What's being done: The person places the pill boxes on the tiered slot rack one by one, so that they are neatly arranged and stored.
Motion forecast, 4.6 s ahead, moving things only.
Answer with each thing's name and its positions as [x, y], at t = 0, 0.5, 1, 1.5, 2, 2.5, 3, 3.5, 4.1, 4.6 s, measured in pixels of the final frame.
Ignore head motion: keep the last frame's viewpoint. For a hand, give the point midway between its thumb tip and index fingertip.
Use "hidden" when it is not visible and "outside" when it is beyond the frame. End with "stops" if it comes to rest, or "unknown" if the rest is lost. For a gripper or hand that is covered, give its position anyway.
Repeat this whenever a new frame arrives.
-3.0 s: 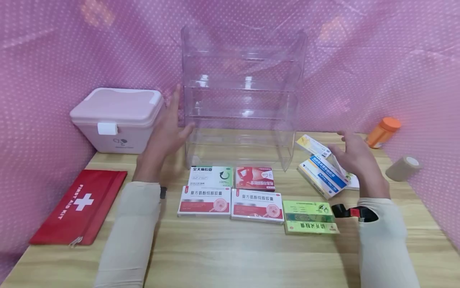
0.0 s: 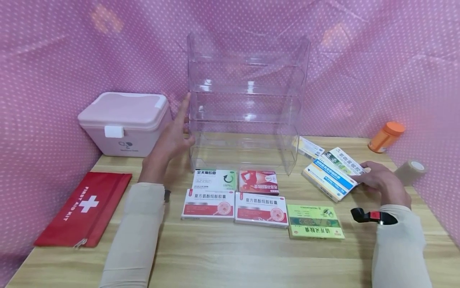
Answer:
white and green medicine box: [344, 164] [345, 164] [345, 160] [348, 156] [346, 155] [346, 155] [361, 141] [373, 112] [337, 103] hidden
right hand: [351, 174] [353, 179] [357, 167] [363, 158] [364, 158] [364, 157] [376, 145] [395, 118] [357, 108] unknown

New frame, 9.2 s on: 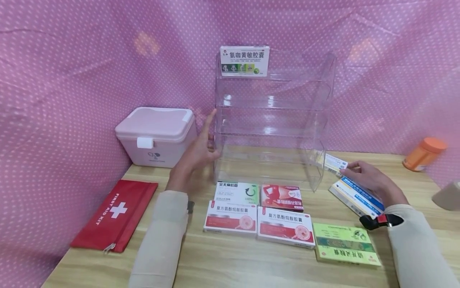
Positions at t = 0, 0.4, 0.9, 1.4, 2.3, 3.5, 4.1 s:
white and yellow medicine box: [332, 163] [332, 163] [331, 162] [334, 162] [337, 161] [336, 161] [354, 142]
right hand: [343, 167] [344, 162] [339, 165] [341, 166] [340, 169] [344, 163] [362, 148]

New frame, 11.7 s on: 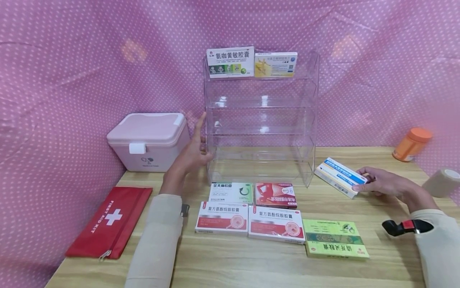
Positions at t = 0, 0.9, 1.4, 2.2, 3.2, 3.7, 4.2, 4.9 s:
white and blue medicine box: [341, 177] [336, 178] [339, 170] [337, 115] [259, 91] [230, 91] stops
right hand: [350, 181] [346, 180] [349, 167] [355, 122] [275, 85] [246, 88] [256, 92] [296, 136]

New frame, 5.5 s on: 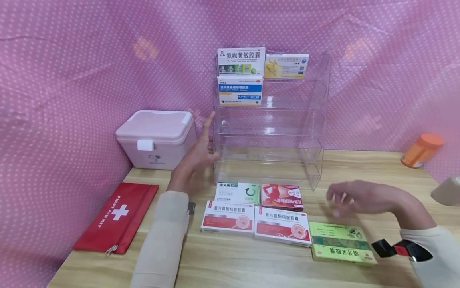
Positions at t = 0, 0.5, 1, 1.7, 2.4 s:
lime green medicine box: [341, 242] [339, 236] [334, 210] stops
right hand: [328, 208] [344, 230] [343, 202] [346, 203] [344, 209]

